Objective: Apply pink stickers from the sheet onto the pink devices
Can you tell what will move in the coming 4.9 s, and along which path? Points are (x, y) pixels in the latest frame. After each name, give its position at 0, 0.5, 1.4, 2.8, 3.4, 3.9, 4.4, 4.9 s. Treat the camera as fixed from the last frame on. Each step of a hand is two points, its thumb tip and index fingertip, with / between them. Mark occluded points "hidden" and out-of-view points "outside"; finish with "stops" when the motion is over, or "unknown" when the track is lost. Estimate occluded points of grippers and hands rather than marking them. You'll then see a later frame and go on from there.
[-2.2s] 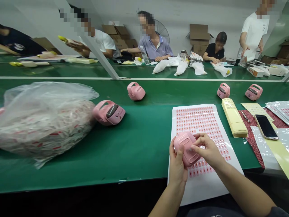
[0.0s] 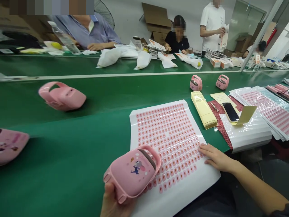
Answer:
pink device with handle: (132, 172) (142, 169) (159, 164) (159, 169) (157, 169) (160, 167) (157, 166) (157, 170)
small pink oval sticker: hidden hidden hidden (171, 167) (167, 166) (167, 162) (162, 162) hidden
right hand: (205, 162)/(197, 150) (204, 166)/(198, 154) (182, 171)/(179, 176) (173, 166)/(173, 176) (170, 171)/(165, 171) (178, 187)/(168, 179) (202, 166)/(199, 161) (204, 155)/(204, 157)

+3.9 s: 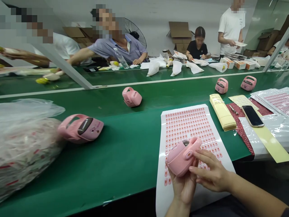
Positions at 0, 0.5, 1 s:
left hand: (175, 161)/(189, 145) (173, 159)/(188, 147) (175, 169)/(175, 147)
right hand: (199, 176)/(191, 167) (220, 165)/(217, 160) (222, 153)/(223, 155)

